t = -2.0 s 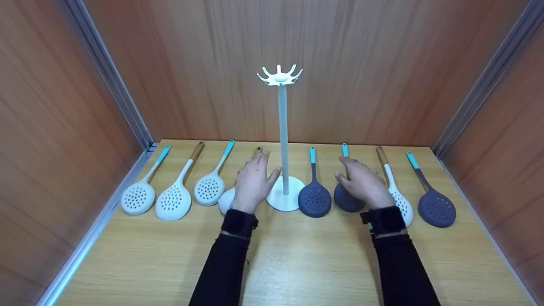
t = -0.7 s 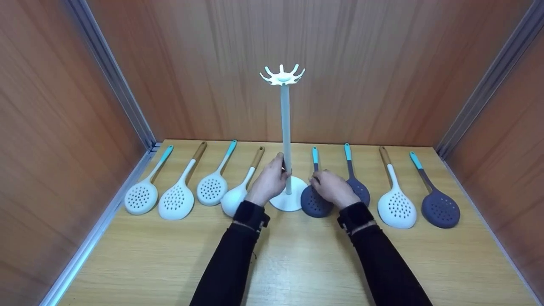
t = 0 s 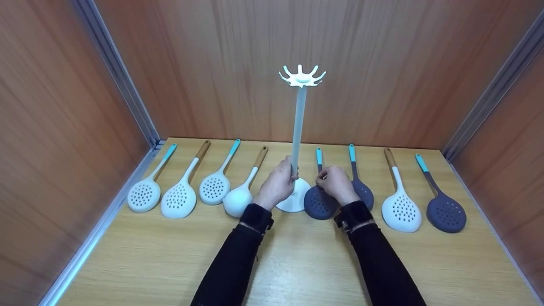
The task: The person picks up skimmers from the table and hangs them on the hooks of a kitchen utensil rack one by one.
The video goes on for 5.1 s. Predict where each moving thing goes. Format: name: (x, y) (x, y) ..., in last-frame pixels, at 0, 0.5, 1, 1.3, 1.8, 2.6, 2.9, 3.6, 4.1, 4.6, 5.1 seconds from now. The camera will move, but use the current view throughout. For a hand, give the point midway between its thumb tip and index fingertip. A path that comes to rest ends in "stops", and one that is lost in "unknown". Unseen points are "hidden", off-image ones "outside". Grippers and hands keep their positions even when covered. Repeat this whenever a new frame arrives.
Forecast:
dark skimmer with turquoise handle: (320, 187) (321, 174) (326, 162) (333, 153) (338, 143) (343, 136) (345, 131) (346, 127) (344, 126) (341, 127) (338, 130)
right hand: (314, 181) (316, 173) (323, 156) (328, 150) (334, 145) (340, 137) (341, 134) (344, 127) (342, 127) (339, 128) (335, 131)

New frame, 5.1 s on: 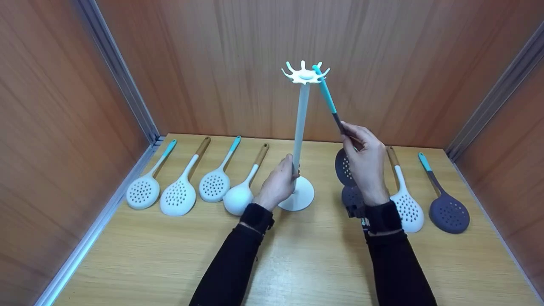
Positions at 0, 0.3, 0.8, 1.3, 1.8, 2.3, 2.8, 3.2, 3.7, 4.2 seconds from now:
dark skimmer with turquoise handle: (341, 128) (336, 128) (329, 128) (324, 128) (318, 128) stops
right hand: (338, 129) (333, 131) (327, 136) (323, 141) (317, 143) (322, 140) (335, 139) (345, 141) (351, 147) (350, 154)

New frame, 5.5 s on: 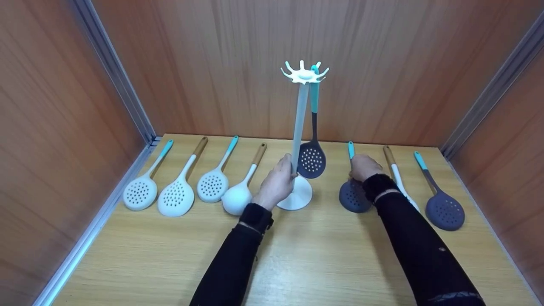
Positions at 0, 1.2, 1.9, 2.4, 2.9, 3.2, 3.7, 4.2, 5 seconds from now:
dark skimmer with turquoise handle: (354, 178) (352, 175) (350, 162) (347, 153) (344, 145) (343, 140) (342, 136) (342, 132) (342, 130)
right hand: (350, 176) (346, 172) (344, 160) (342, 153) (341, 146) (339, 143) (338, 140) stops

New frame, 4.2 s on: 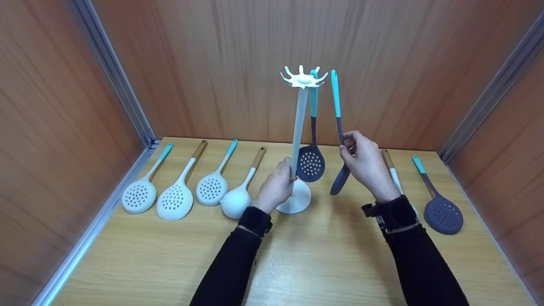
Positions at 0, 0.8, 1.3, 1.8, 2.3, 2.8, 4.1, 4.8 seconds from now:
dark skimmer with turquoise handle: (341, 136) (341, 134) (341, 134) (340, 135) (339, 135) (338, 136) (332, 139) (328, 138)
right hand: (338, 143) (338, 142) (338, 143) (337, 145) (336, 144) (336, 145) (331, 147) (326, 149)

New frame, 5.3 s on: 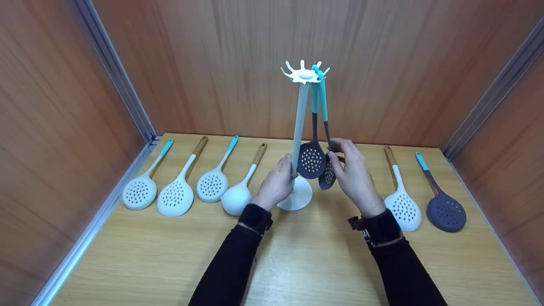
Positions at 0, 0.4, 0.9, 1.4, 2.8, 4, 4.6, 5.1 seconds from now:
right hand: (326, 147) (324, 148) (322, 149) (323, 147) (334, 146) (359, 151) (374, 158) (384, 168)

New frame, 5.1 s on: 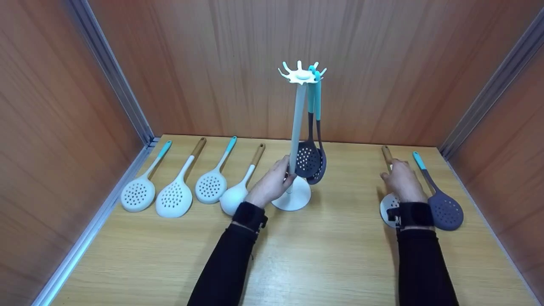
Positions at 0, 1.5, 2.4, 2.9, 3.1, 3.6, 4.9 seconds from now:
white skimmer with wooden handle: (397, 189) (395, 189) (393, 180) (392, 169) (391, 165) (389, 158) (383, 144)
right hand: (382, 167) (389, 177) (387, 167) (385, 158) (383, 155) (382, 149) (379, 140)

